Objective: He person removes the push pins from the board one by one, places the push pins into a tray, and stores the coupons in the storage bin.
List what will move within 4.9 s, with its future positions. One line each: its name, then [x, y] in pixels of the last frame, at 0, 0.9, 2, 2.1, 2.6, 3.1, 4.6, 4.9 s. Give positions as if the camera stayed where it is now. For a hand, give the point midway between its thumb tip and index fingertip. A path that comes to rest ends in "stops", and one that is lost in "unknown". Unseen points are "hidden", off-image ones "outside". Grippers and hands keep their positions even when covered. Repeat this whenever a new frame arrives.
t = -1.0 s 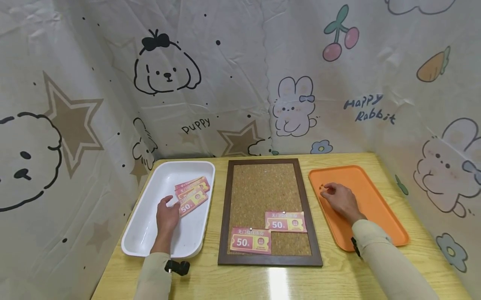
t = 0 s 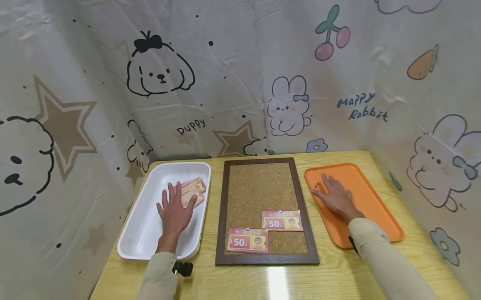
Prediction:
right hand: [315, 181] [308, 186] [294, 193] [293, 194] [287, 200] [283, 203] [279, 209] [279, 209]

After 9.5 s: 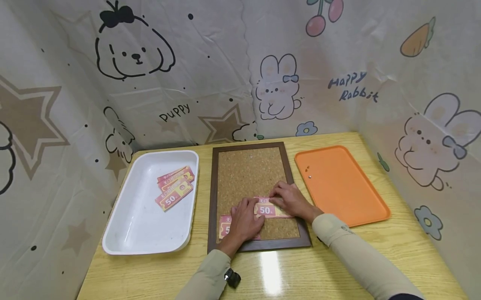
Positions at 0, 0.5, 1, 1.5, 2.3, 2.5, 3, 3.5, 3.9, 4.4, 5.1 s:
pink and yellow coupon: [274, 208] [274, 207] [273, 204] [269, 197] [243, 186] [233, 184] [216, 182] [195, 185] [176, 191] [170, 198] [172, 200]
small metal push pin: [270, 197] [271, 197] [272, 192] [274, 185] [280, 182] [282, 182] [288, 183] [298, 182] [306, 184] [309, 185] [313, 192]
left hand: [260, 205] [260, 203] [259, 200] [253, 194] [227, 186] [217, 185] [201, 183] [179, 188] [158, 195] [152, 201] [154, 203]
right hand: [269, 198] [270, 197] [272, 192] [275, 186] [280, 181] [282, 182] [288, 183] [297, 182] [304, 183] [308, 186] [312, 189]

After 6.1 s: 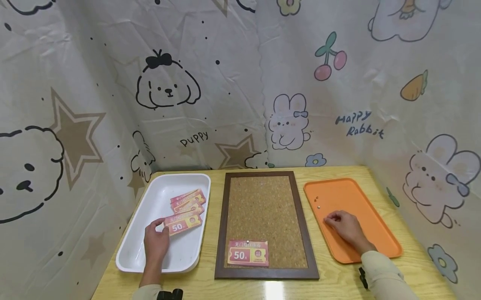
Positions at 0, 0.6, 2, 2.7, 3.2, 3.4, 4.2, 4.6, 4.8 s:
left hand: [166, 221] [174, 210] [208, 215] [220, 218] unknown
right hand: [323, 217] [319, 205] [292, 210] [280, 213] [268, 220] [264, 222] [256, 227] [252, 231] [250, 233]

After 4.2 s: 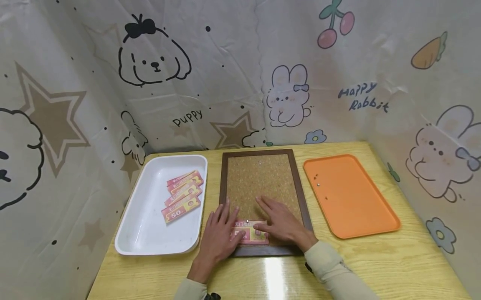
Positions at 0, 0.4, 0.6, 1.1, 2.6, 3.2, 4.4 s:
left hand: [241, 217] [241, 222] [241, 223] [241, 225] [241, 227] stops
right hand: [255, 209] [252, 214] [250, 216] [248, 218] stops

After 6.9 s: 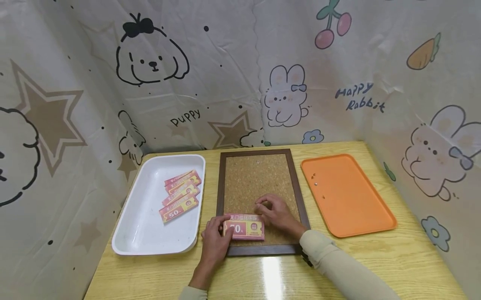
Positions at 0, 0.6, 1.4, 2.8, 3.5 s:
pink and yellow coupon: [243, 227] [243, 223] [241, 222] [222, 209] [196, 204]
small metal push pin: [256, 205] [270, 195] [287, 189] [317, 188] [322, 188]
left hand: [233, 219] [231, 217] [230, 217] [210, 208] [184, 205]
right hand: [256, 204] [269, 194] [287, 187] [314, 186] [320, 188]

